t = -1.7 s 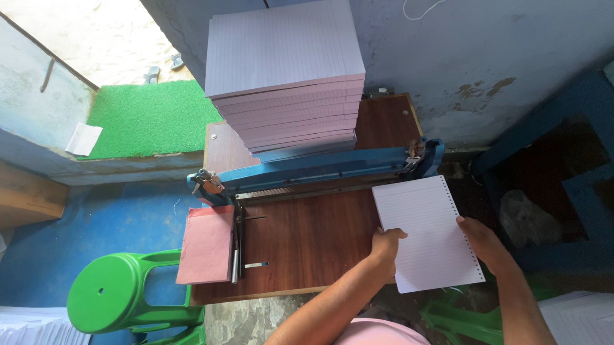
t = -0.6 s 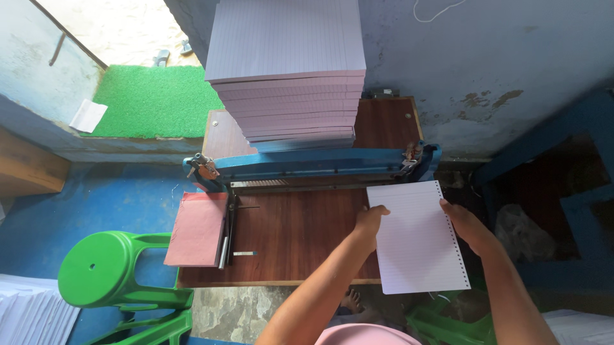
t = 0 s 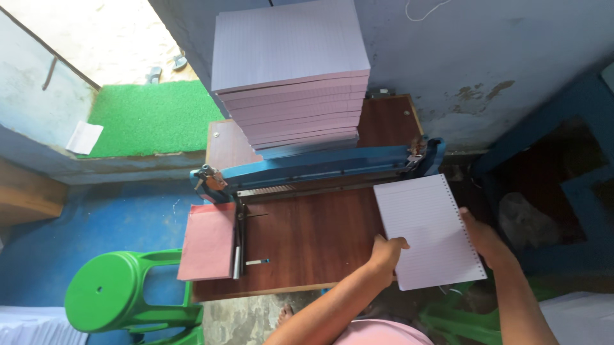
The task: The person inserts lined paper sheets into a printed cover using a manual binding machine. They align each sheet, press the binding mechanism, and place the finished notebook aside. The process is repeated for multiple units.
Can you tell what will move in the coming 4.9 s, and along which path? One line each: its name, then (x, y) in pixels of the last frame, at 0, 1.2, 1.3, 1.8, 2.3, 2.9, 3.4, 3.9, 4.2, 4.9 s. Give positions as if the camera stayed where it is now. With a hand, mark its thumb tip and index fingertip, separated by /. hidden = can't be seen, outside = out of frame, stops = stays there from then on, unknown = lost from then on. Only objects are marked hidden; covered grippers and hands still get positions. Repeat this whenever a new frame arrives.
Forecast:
bundle of lined paper sheets: (290, 43) (290, 43) (290, 43) (174, 38) (163, 27) (145, 21) (137, 44) (50, 153) (107, 252) (221, 250)
left hand: (405, 248)/(390, 243) (207, 203)/(217, 195) (210, 205)/(218, 196) (203, 202)/(212, 194) (183, 187)/(190, 179) (110, 55)/(117, 55) (75, 84)/(78, 80) outside outside (168, 259)/(161, 239)
right hand: (459, 205)/(469, 226) (207, 80)/(211, 70) (210, 79)/(213, 70) (205, 73)/(213, 66) (195, 59)/(205, 53) (178, 49)/(190, 42) (238, 79)/(241, 67) (186, 161)/(183, 154) (224, 210)/(235, 201) (271, 250)/(280, 229)

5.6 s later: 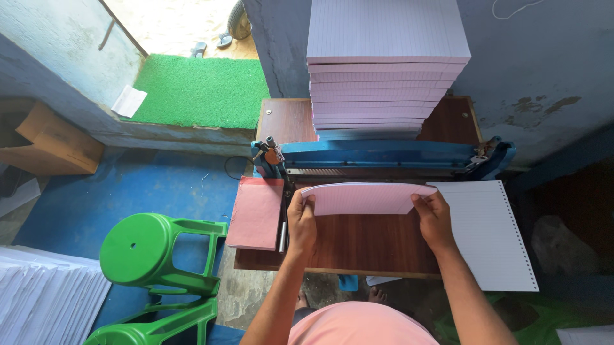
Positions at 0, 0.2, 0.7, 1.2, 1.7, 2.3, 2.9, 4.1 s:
bundle of lined paper sheets: (366, 198) (362, 198) (364, 192) (365, 189) (362, 184) (363, 185) (362, 182) (358, 180)
left hand: (311, 198)/(317, 191) (310, 198)/(312, 188) (312, 190)/(315, 185) (314, 187)/(318, 181) (311, 185)/(315, 179) (308, 181)/(312, 176) (308, 179)/(313, 175) (308, 180)/(310, 171)
right hand: (414, 196)/(412, 191) (412, 196)/(411, 186) (410, 189)/(407, 184) (412, 186)/(410, 176) (408, 184)/(407, 175) (410, 184)/(407, 178) (409, 181)/(407, 175) (406, 180)/(404, 171)

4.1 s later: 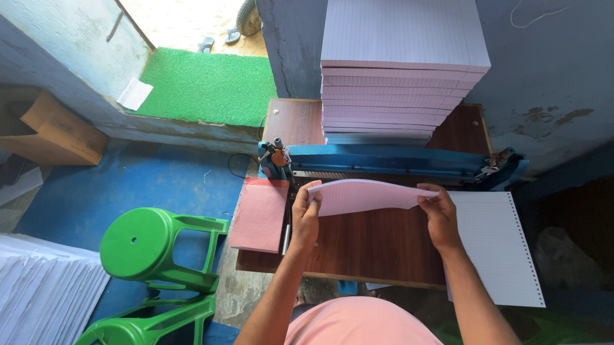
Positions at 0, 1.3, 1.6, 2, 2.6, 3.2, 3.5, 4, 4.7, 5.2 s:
bundle of lined paper sheets: (370, 196) (373, 198) (372, 202) (374, 202) (359, 227) (357, 212) (346, 211) (340, 209) (348, 211) (356, 211)
left hand: (319, 193)/(321, 184) (317, 193)/(323, 190) (316, 198)/(318, 193) (316, 206)/(320, 200) (311, 246)/(318, 237) (305, 233)/(313, 214) (320, 241)/(320, 236) (328, 237)/(330, 237) (337, 235)/(337, 234) (345, 232)/(341, 231)
right hand: (421, 198)/(419, 187) (431, 198)/(428, 196) (435, 201)/(427, 199) (443, 199)/(432, 199) (413, 246)/(412, 240) (406, 227)/(404, 220) (395, 226)/(395, 219) (388, 227)/(387, 218) (388, 211)/(388, 212) (392, 207)/(395, 203)

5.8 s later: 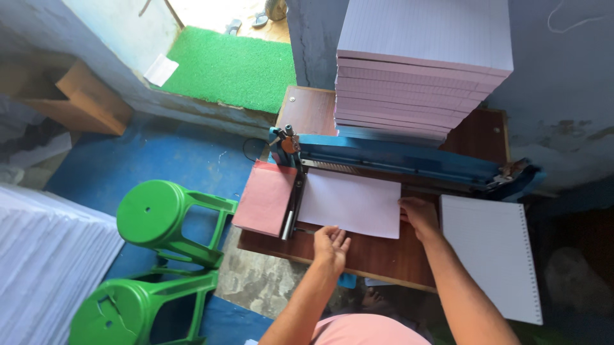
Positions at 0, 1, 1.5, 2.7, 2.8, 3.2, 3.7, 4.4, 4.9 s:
bundle of lined paper sheets: (350, 203) (336, 201) (334, 201) (337, 207) (340, 211) (345, 214) (349, 213) (406, 207) (460, 253)
left hand: (334, 225)/(335, 223) (319, 225)/(324, 224) (316, 224)/(322, 224) (315, 232)/(319, 233) (317, 236)/(321, 238) (321, 242)/(322, 251) (340, 240)/(350, 227) (371, 206)/(379, 203) (420, 248)/(413, 232)
right hand: (395, 195)/(392, 195) (378, 195)/(379, 194) (376, 195)/(376, 194) (382, 220)/(382, 224) (383, 227)/(381, 230) (382, 245)/(378, 241) (392, 240)/(388, 239) (436, 226)/(435, 213) (497, 263)/(497, 254)

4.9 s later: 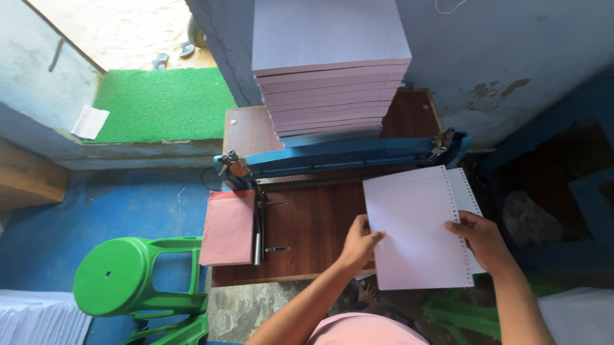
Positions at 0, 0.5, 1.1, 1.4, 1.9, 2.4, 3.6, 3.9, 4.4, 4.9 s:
bundle of lined paper sheets: (415, 227) (448, 223) (456, 222) (456, 221) (454, 221) (455, 219) (441, 221) stops
bundle of lined paper sheets: (329, 30) (329, 30) (329, 30) (329, 30) (329, 30) (329, 30) (329, 30) (329, 30) (316, 16) (318, 15)
left hand: (380, 233)/(372, 220) (427, 228)/(412, 212) (437, 228)/(429, 221) (437, 226)/(431, 221) (437, 225)/(431, 218) (445, 218)/(434, 213) (354, 141)/(350, 129) (312, 144)/(311, 133) (305, 156)/(306, 146) (305, 153)/(307, 144)
right hand: (447, 226)/(446, 218) (480, 217)/(485, 208) (485, 213)/(492, 200) (485, 213)/(492, 201) (483, 212)/(489, 201) (494, 193)/(492, 204) (402, 67)/(410, 55) (332, 52)/(332, 39) (325, 37)/(328, 33) (327, 33)/(332, 33)

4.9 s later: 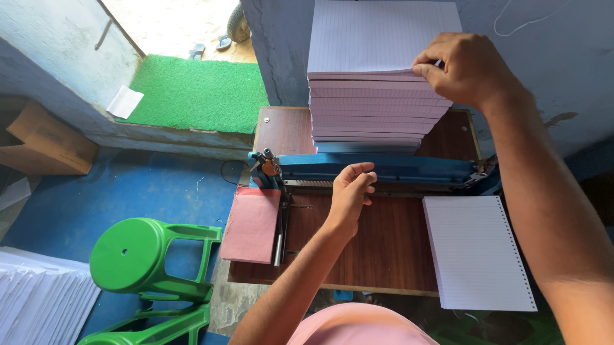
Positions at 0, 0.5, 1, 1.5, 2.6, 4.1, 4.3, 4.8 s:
bundle of lined paper sheets: (385, 37) (388, 31) (387, 33) (390, 34) (381, 198) (370, 217) (370, 219) (367, 207)
left hand: (372, 176)/(372, 166) (345, 64)/(358, 39) (349, 49)/(353, 52) (348, 39)/(351, 42) (344, 208)/(343, 203) (319, 219)/(322, 213) (317, 218)/(320, 214) (312, 210)/(316, 206)
right hand: (417, 67)/(421, 67) (421, 60)/(425, 63) (416, 76)/(421, 61) (470, 61)/(463, 52) (463, 211)/(462, 205) (435, 216)/(434, 204) (443, 218)/(440, 208) (439, 211)/(437, 202)

